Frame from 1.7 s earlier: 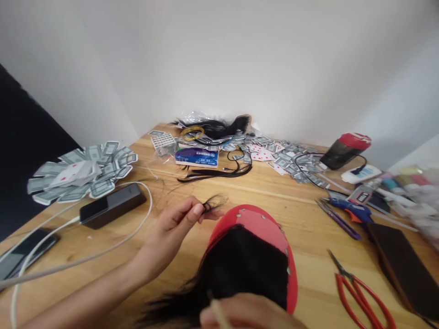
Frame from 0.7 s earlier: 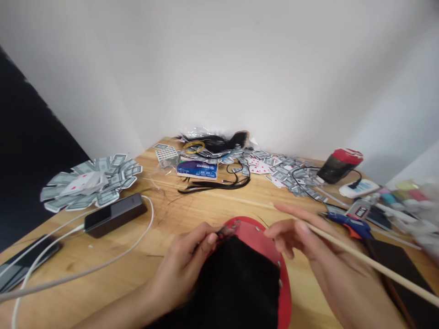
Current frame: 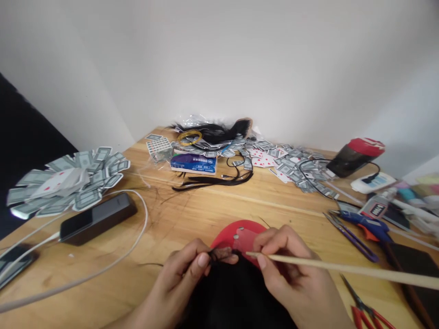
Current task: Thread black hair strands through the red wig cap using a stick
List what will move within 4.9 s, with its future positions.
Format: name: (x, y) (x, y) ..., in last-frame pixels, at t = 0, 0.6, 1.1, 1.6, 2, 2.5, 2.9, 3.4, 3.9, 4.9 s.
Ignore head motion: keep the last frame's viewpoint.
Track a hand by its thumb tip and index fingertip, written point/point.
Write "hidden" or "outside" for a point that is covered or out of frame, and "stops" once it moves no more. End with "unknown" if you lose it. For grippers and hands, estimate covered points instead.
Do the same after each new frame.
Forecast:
long wooden stick: (346, 269) (330, 270) (330, 274) (332, 277) (333, 260) (338, 250) (350, 236) (355, 222) (328, 223) (333, 221)
small bunch of black hair strands: (213, 257) (212, 254) (212, 255) (212, 254) (212, 254) (212, 253) (218, 249) (238, 248) (230, 249) (213, 253)
left hand: (207, 252)/(212, 275) (207, 248)/(205, 275) (207, 248)/(206, 275) (207, 250)/(205, 276) (206, 249)/(205, 275) (210, 247)/(207, 273) (216, 245)/(211, 273) (238, 246)/(228, 265) (235, 254)/(229, 266) (212, 248)/(204, 268)
right hand: (261, 250)/(265, 262) (257, 249)/(262, 263) (258, 250)/(260, 262) (257, 251)/(259, 263) (258, 247)/(261, 263) (256, 243)/(258, 258) (257, 238)/(262, 257) (256, 234)/(263, 249) (259, 236)/(262, 247) (260, 232)/(263, 247)

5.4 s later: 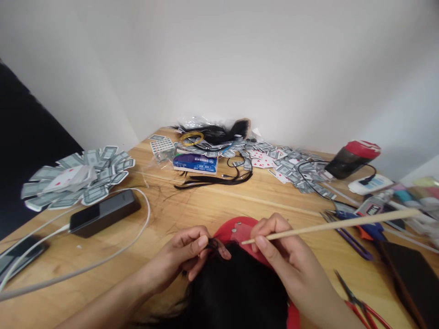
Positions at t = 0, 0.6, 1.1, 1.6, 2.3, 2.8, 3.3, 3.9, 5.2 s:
long wooden stick: (331, 226) (317, 224) (322, 230) (311, 221) (308, 215) (344, 225) (313, 302) (311, 325) (340, 262)
small bunch of black hair strands: (212, 244) (206, 234) (202, 234) (205, 237) (207, 239) (179, 221) (185, 218) stops
left hand: (212, 235)/(202, 256) (204, 227)/(197, 247) (198, 228)/(193, 249) (201, 231)/(198, 252) (205, 234)/(206, 255) (193, 202)/(192, 213) (196, 204)/(197, 216) stops
right hand: (257, 231)/(255, 248) (256, 229)/(259, 245) (248, 233)/(250, 249) (251, 231)/(256, 247) (253, 226)/(261, 249) (265, 221)/(268, 236) (267, 252)/(258, 250) (251, 276)/(233, 251) (252, 243)/(256, 259)

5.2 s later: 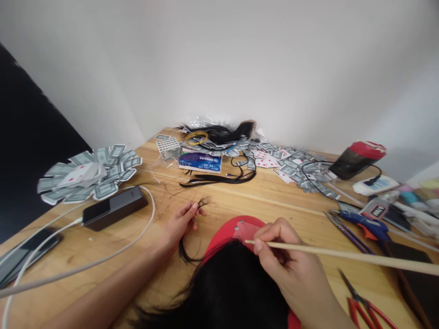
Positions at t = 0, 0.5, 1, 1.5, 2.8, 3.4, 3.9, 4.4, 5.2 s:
long wooden stick: (343, 255) (343, 244) (342, 238) (345, 229) (322, 218) (325, 221) (326, 220) (321, 220) (320, 222)
small bunch of black hair strands: (192, 215) (192, 215) (191, 215) (191, 212) hidden hidden hidden hidden (219, 248)
left hand: (203, 203)/(202, 214) (203, 203)/(202, 215) (202, 203)/(202, 214) (201, 199)/(199, 213) (231, 249)/(231, 258) (237, 238)/(234, 245) (234, 239)/(233, 242) (223, 246)/(231, 243) (224, 246)/(233, 254)
right hand: (257, 237)/(261, 253) (258, 233)/(259, 248) (258, 232)/(262, 249) (258, 227)/(261, 249) (265, 224)/(264, 239) (268, 225)/(268, 240) (267, 225)/(267, 238) (267, 224)/(266, 239) (265, 221)/(266, 238)

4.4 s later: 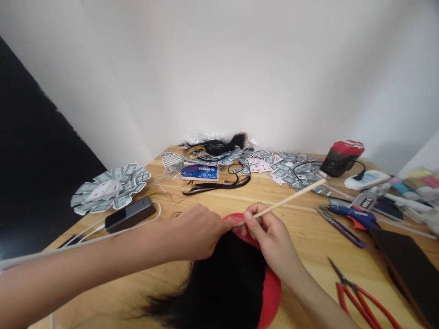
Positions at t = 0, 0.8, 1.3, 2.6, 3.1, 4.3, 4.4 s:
small bunch of black hair strands: hidden (210, 234) (215, 215) (216, 230) (213, 226) (207, 212) (207, 212)
left hand: (215, 234)/(223, 233) (212, 229)/(223, 240) (215, 211)/(210, 229) (213, 234)/(211, 247) (211, 222)/(216, 237) (204, 209)/(201, 222) (204, 209)/(202, 223)

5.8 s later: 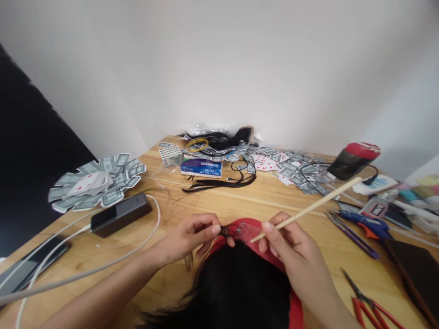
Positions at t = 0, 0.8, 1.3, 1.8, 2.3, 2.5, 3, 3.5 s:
long wooden stick: (306, 210) (368, 236) (270, 277) (214, 303) (345, 246) (343, 252) (348, 246) (337, 248)
small bunch of black hair strands: (223, 231) (188, 218) (189, 219) (189, 219) (189, 218) (189, 217) (214, 210) (173, 257)
left hand: (224, 227)/(217, 242) (201, 195)/(202, 206) (205, 199)/(204, 210) (205, 200)/(205, 211) (203, 199)/(201, 209) (202, 197)/(200, 208) (213, 210)/(211, 224) (223, 250)/(242, 242)
right hand: (263, 220)/(267, 239) (317, 210)/(303, 207) (245, 252)/(239, 243) (213, 311)/(206, 318) (266, 227)/(259, 237) (260, 233)/(263, 241) (256, 231)/(262, 242) (256, 231)/(262, 245)

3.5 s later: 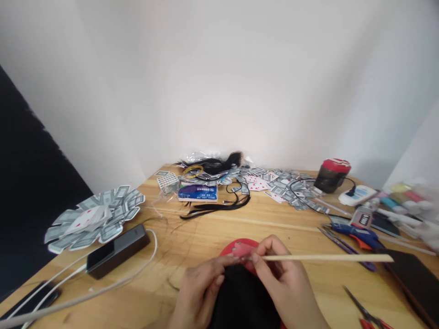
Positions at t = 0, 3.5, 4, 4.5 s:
long wooden stick: (318, 258) (307, 260) (305, 260) (311, 253)

